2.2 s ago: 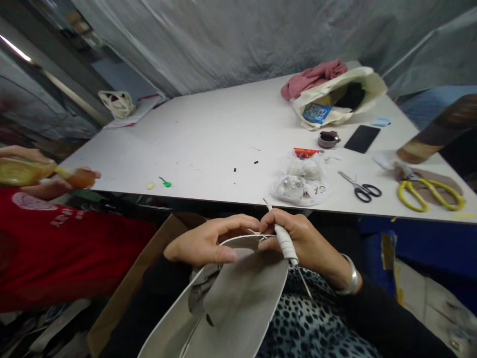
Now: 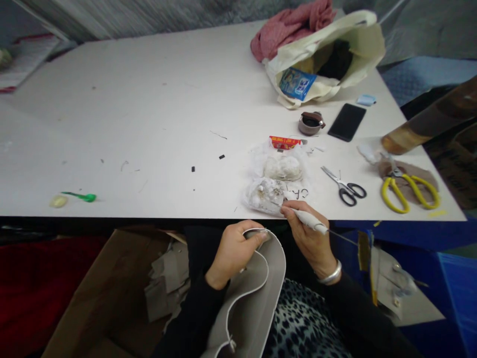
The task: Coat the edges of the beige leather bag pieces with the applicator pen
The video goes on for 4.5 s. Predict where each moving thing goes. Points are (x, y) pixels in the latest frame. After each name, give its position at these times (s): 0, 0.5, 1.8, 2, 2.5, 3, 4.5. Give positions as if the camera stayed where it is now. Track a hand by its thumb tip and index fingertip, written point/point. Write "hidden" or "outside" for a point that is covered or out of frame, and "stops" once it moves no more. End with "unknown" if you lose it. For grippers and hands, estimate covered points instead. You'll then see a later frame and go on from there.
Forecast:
white applicator pen: (309, 220) (305, 216) (301, 217) (302, 218) (319, 221) (293, 226) (292, 276)
beige leather bag piece: (247, 298) (243, 300) (251, 312) (252, 310) (243, 304) (238, 303) (243, 314)
left hand: (266, 233)/(266, 232) (262, 233)/(262, 232) (272, 243)/(270, 244) (273, 246)/(271, 247) (255, 232)/(254, 232) (248, 230)/(245, 229) (253, 238)/(248, 237)
right hand: (285, 210)/(282, 210) (284, 208)/(280, 209) (279, 219)/(279, 233) (281, 218)/(282, 237) (295, 208)/(290, 209) (275, 212)/(274, 213) (265, 262)/(260, 262)

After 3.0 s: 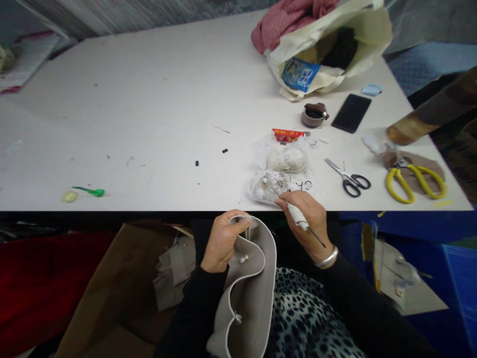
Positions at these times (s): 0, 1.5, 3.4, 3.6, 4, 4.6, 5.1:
white applicator pen: (297, 216) (297, 262) (292, 279) (270, 269) (254, 265) (250, 286) (232, 329)
beige leather bag piece: (244, 288) (250, 298) (128, 314) (124, 290) outside outside (186, 301)
left hand: (253, 220)/(249, 220) (258, 228)/(252, 228) outside outside outside outside (128, 307)/(135, 307)
right hand: (279, 203)/(278, 204) (270, 250)/(266, 250) (266, 271)/(265, 248) (243, 271)/(254, 245) (224, 270)/(254, 251) (227, 284)/(246, 270) (215, 323)/(217, 322)

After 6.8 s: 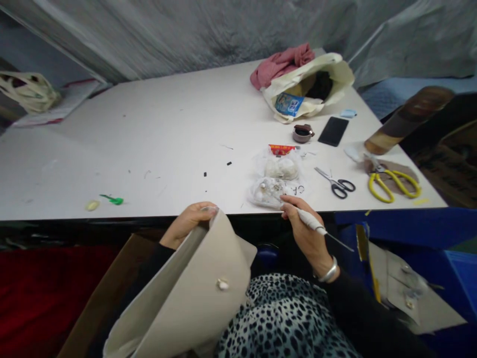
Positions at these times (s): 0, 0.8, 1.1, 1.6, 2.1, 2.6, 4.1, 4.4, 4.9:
white applicator pen: (309, 220) (301, 207) (299, 205) (304, 206) (295, 204) (315, 205) (292, 205) (289, 205) (289, 237)
beige leather bag piece: (190, 293) (258, 273) (255, 276) (258, 279) (261, 285) (256, 279) (251, 281) stops
left hand: (221, 212)/(218, 213) (271, 223)/(269, 226) (270, 222)/(268, 224) (273, 228)/(272, 231) (276, 235)/(276, 237) (267, 226)/(263, 229) (258, 226)/(256, 227) (258, 224)/(254, 226) (252, 222)/(249, 223)
right hand: (286, 205)/(282, 200) (283, 200)/(282, 199) (281, 198)/(281, 199) (284, 206)/(283, 217) (277, 209)/(282, 222) (295, 198)/(289, 204) (273, 208)/(271, 217) (269, 208)/(268, 215) (264, 237)/(258, 229)

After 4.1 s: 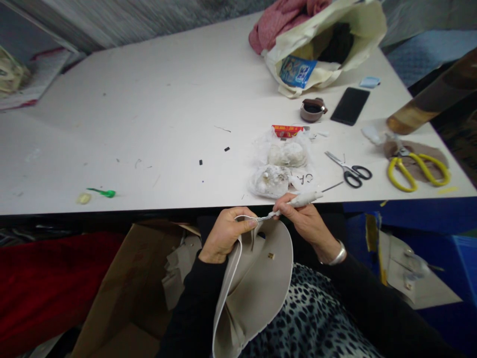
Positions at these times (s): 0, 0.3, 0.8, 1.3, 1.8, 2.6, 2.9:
white applicator pen: (300, 201) (297, 200) (297, 237) (287, 238) (280, 251) (273, 278) (282, 279)
beige leather bag piece: (253, 283) (253, 284) (251, 284) (252, 303) (251, 333) (250, 355) (248, 353)
left hand: (261, 223)/(258, 224) (260, 221)/(256, 222) (253, 218)/(250, 218) (252, 227)/(251, 229) (246, 241)/(246, 243) (244, 250)/(242, 247) (220, 248)/(227, 242)
right hand: (278, 205)/(275, 213) (273, 204)/(271, 211) (267, 237)/(261, 228) (256, 242)/(259, 223) (247, 263)/(256, 243) (244, 272)/(252, 268) (244, 278)/(258, 275)

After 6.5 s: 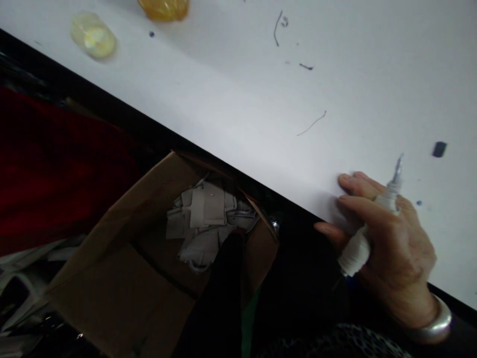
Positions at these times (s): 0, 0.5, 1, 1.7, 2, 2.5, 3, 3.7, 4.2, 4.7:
white applicator pen: (370, 225) (362, 231) (372, 249) outside outside outside outside hidden hidden hidden
beige leather bag piece: hidden (237, 224) (184, 310) hidden hidden hidden hidden hidden hidden hidden
right hand: (315, 224)/(340, 196) (317, 227)/(335, 205) (338, 248)/(349, 221) outside outside outside outside unknown

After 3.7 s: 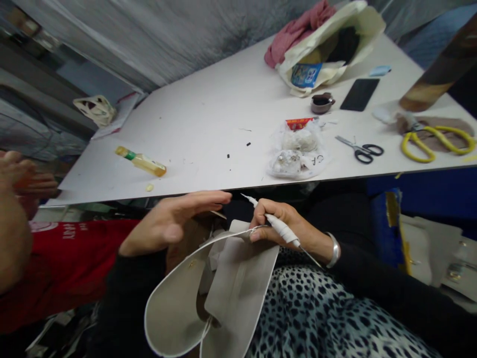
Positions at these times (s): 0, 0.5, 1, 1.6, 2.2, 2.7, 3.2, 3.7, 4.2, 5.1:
white applicator pen: (281, 228) (285, 209) (327, 184) (323, 166) (319, 168) (337, 158) (332, 168) (326, 170) (335, 166) (321, 168)
beige leather bag piece: (216, 296) (240, 262) (214, 239) (268, 231) (268, 230) (272, 234) (275, 237) (275, 235) (265, 231) (255, 230)
left hand: (194, 221)/(225, 201) (268, 215)/(269, 202) (224, 180)/(222, 185) (286, 188)/(287, 191) (289, 187)/(289, 191) (293, 191)/(292, 194) (297, 193)/(297, 195) (295, 194)/(294, 197) (282, 190)/(280, 193) (270, 189)/(267, 193)
right hand: (251, 240)/(264, 227) (261, 206)/(273, 207) (306, 173)/(296, 168) (303, 162)/(302, 164) (301, 164)/(300, 165) (314, 159)/(310, 166) (311, 171)/(308, 182) (305, 172)/(303, 183) (312, 163)/(308, 167) (300, 163)/(298, 164)

